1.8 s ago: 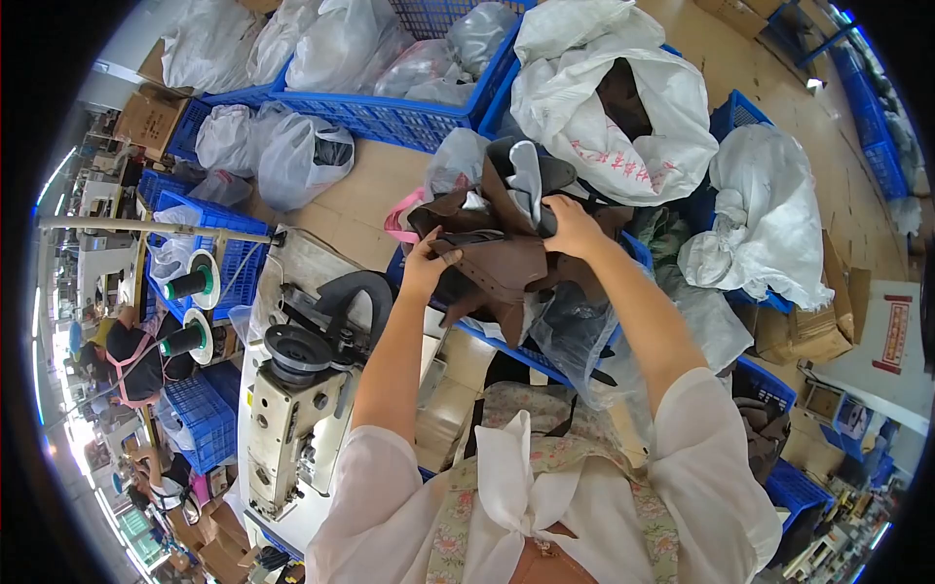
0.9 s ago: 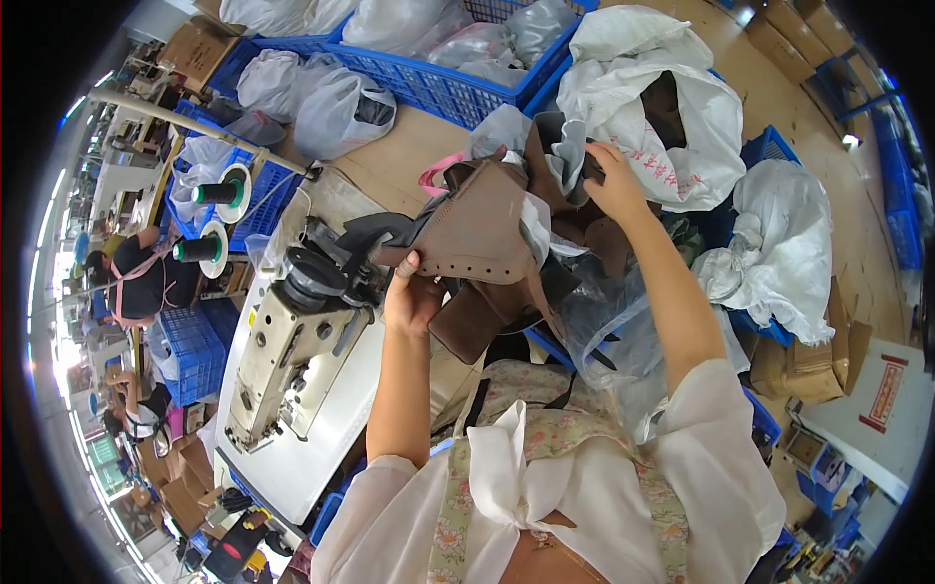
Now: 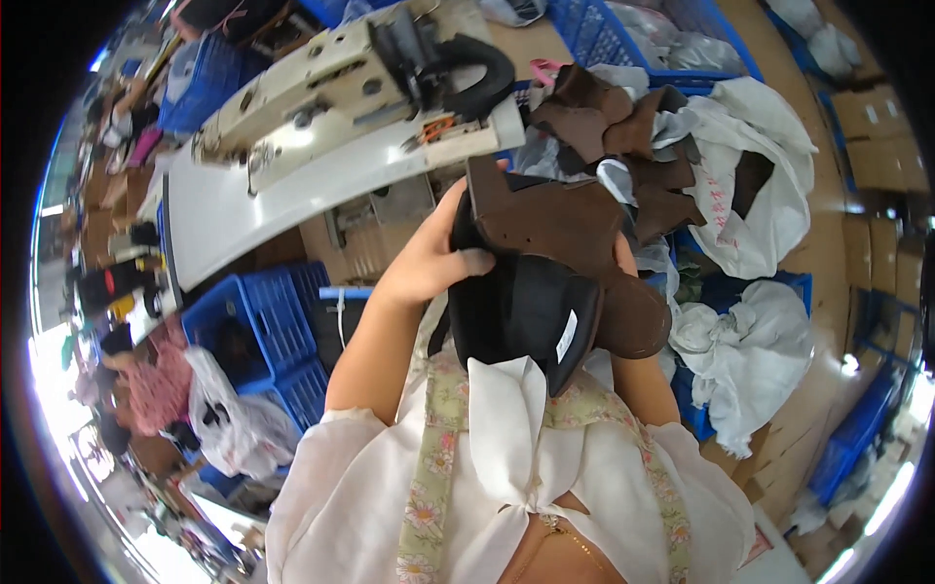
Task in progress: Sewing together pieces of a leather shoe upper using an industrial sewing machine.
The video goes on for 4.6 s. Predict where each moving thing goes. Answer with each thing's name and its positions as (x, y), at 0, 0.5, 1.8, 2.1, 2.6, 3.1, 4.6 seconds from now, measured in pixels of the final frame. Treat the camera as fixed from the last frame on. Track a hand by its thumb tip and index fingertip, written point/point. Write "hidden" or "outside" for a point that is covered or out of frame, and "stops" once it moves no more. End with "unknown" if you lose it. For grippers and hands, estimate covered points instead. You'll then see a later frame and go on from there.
brown leather shoe upper with black lining: (548, 270) (535, 278) (307, 286) (308, 301) (309, 265) (292, 303) (230, 252)
curved black strip: (497, 66) (497, 66) (497, 66) (509, 75) (510, 70) (546, 62) (325, 189)
left hand: (487, 249)/(495, 166) (449, 235)/(445, 180) (247, 291)/(251, 269) (257, 311)/(254, 292) (256, 278)/(250, 260) (242, 321)/(241, 307) (196, 265)/(197, 249)
right hand: (580, 255)/(591, 214) (550, 232)/(536, 214) (480, 140)/(479, 142) (507, 76)/(523, 66) (512, 69)/(524, 60) (552, 75)/(558, 67) (331, 189)/(336, 181)

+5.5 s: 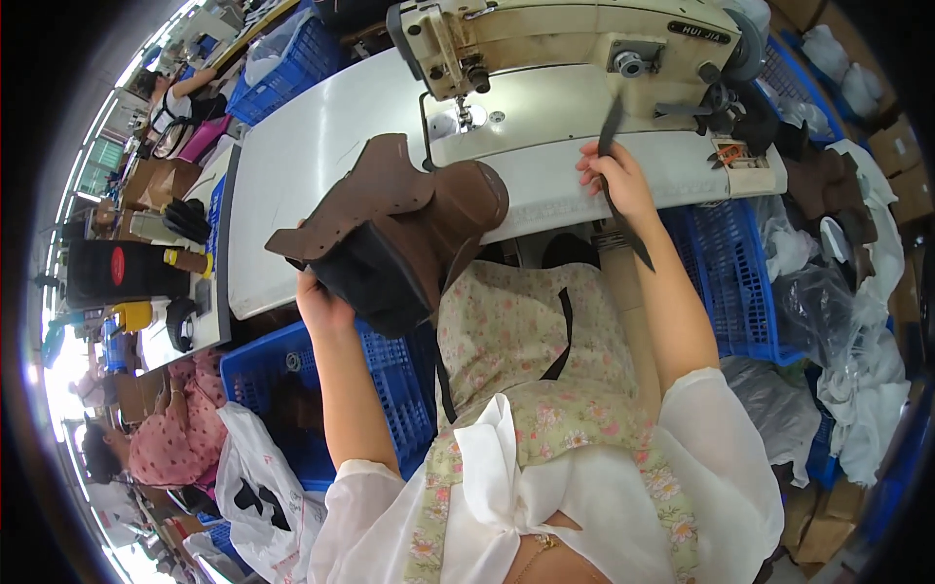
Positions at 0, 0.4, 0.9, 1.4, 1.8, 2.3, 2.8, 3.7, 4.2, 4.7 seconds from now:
brown leather shoe upper with black lining: (394, 234) (434, 222) (426, 225) (439, 237) (427, 239) (441, 239) (445, 239) (449, 223) (441, 216) (439, 215)
curved black strip: (606, 182) (591, 173) (543, 202) (653, 272) (656, 312) (658, 354) (658, 388) (560, 221) (543, 211) (565, 201)
left hand: (316, 254)/(313, 226) (352, 237)/(341, 199) (355, 241)/(359, 208) (356, 244)/(370, 222) (354, 240)/(371, 223) (355, 241)/(374, 222) (353, 244)/(371, 225) (325, 190)/(370, 179) (442, 182)/(448, 147) (447, 170)/(460, 140)
right hand: (596, 160)/(585, 152) (552, 175)/(553, 167) (523, 209)/(521, 194) (627, 278)/(628, 295) (630, 446)/(634, 439) (635, 434)/(642, 431) (647, 393)/(644, 382) (523, 196)/(514, 184) (523, 193)/(503, 172) (525, 182)/(515, 173)

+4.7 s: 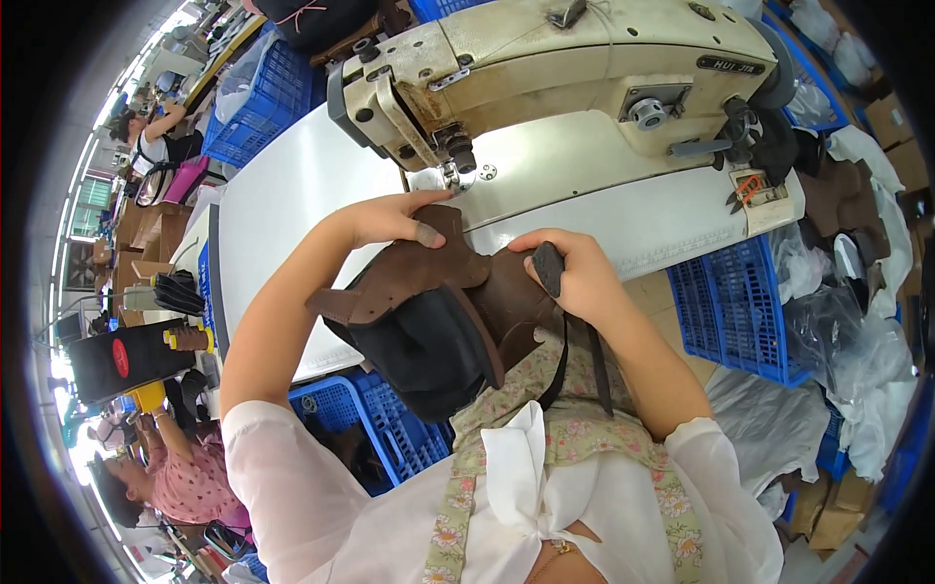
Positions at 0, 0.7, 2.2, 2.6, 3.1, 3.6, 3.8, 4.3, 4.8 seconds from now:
brown leather shoe upper with black lining: (435, 302) (433, 314) (425, 290) (427, 290) (425, 292) stops
curved black strip: (573, 299) (574, 276) (504, 251) (511, 255) stops
left hand: (437, 247)/(447, 196) (437, 254)/(442, 225) (426, 227)/(432, 201) stops
right hand: (526, 264)/(514, 251) (531, 278)/(542, 229) (471, 256)/(491, 224) (477, 258)/(484, 229) stops

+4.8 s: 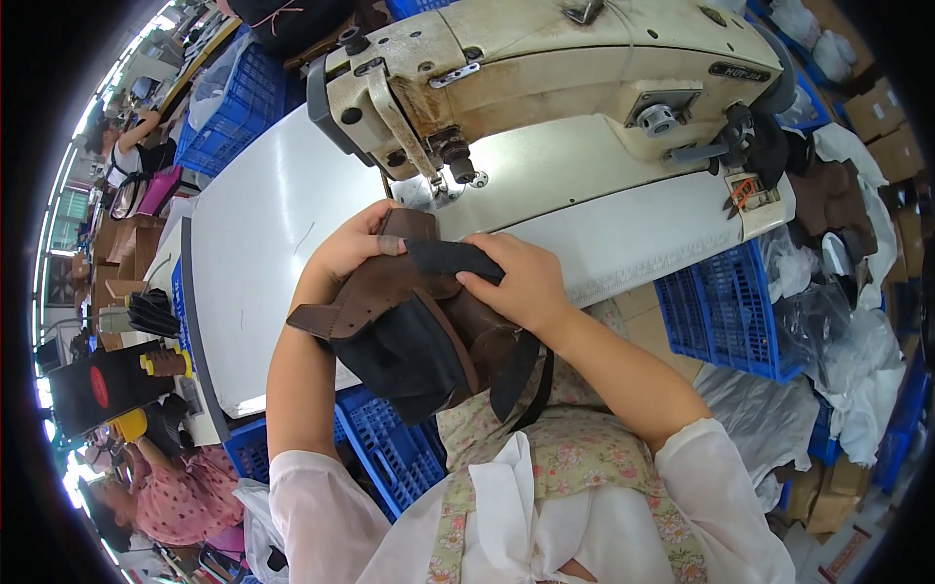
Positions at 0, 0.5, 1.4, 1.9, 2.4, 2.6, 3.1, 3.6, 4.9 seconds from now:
brown leather shoe upper with black lining: (408, 314) (407, 314) (408, 314) (413, 314) (425, 309) (435, 308) (442, 321) (448, 305) (456, 307)
curved black strip: (503, 276) (502, 277) (498, 278) (497, 275) (522, 282) (532, 282) (535, 304) (541, 298) (554, 294)
left hand: (406, 245)/(414, 219) (404, 246)/(413, 219) (403, 247)/(414, 219) (414, 238)/(417, 218) (423, 240)/(421, 215) (411, 244)/(411, 212) (449, 303)/(414, 321) (425, 279)/(410, 259) (432, 272)/(434, 222)
right hand: (466, 277)/(472, 245) (467, 277)/(472, 247) (456, 285)/(470, 245) (455, 282)/(471, 246) (461, 278)/(481, 259) (464, 276)/(484, 255) (460, 275)/(476, 254) (451, 239)/(463, 213) (491, 229)/(487, 215)

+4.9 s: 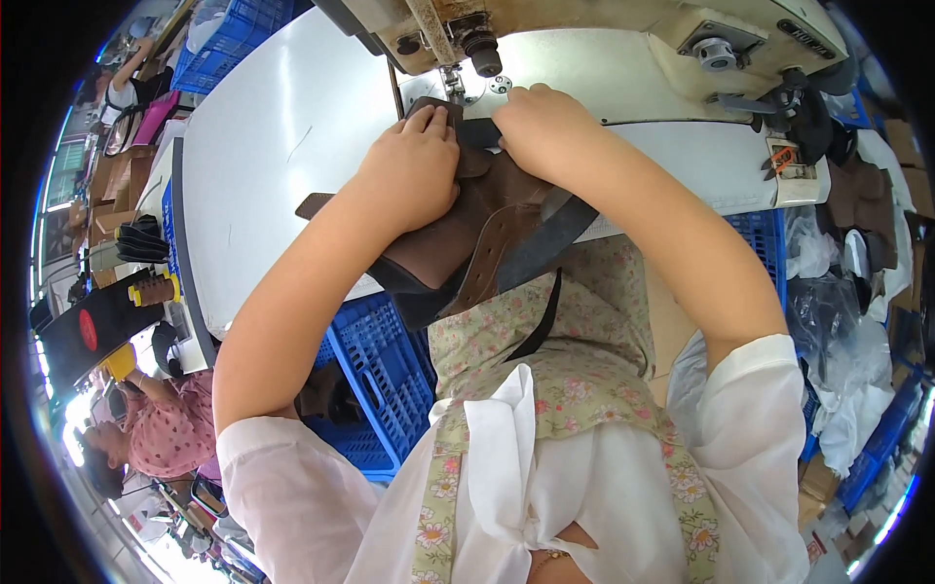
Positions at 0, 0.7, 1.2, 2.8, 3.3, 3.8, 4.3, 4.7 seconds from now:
brown leather shoe upper with black lining: (460, 222) (466, 220) (463, 223) (465, 202) stops
curved black strip: (570, 219) (547, 219) (556, 233) (555, 167) (562, 161) stops
left hand: (436, 181)/(443, 128) (441, 192)/(447, 135) (441, 197)/(464, 135) (448, 152)/(442, 121) (444, 152)/(446, 117) (443, 153)/(448, 117) (442, 153)/(456, 112) (445, 152)/(460, 113)
right hand: (506, 140)/(504, 125) (483, 148)/(485, 127) (503, 152)/(489, 131) (493, 110)/(483, 97) stops

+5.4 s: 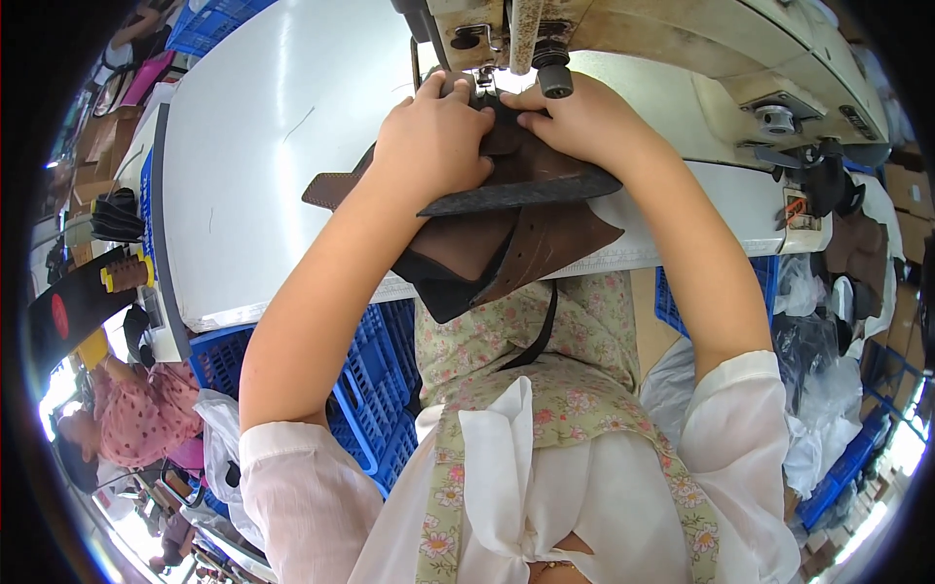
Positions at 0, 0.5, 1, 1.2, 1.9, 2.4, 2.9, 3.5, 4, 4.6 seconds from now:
brown leather shoe upper with black lining: (482, 218) (480, 217) (472, 217) (474, 219) (473, 220) (472, 218) (471, 217) (468, 208) (458, 197) (449, 189)
left hand: (463, 154)/(486, 113) (462, 155)/(485, 112) (452, 161)/(485, 119) (457, 163)/(482, 125) (457, 161)/(478, 130) (458, 155)/(480, 128) (449, 153)/(454, 132) (444, 144)/(449, 130) (433, 131)/(445, 116) (432, 122)/(442, 109)
right hand: (520, 122)/(505, 104) (524, 121)/(508, 105) (526, 131)/(515, 119) (528, 133)/(517, 121) (526, 137)/(511, 123) (527, 135)/(511, 121) (522, 130)/(512, 121) (522, 126)/(509, 114) (517, 121)/(512, 109) (514, 115)/(518, 109)

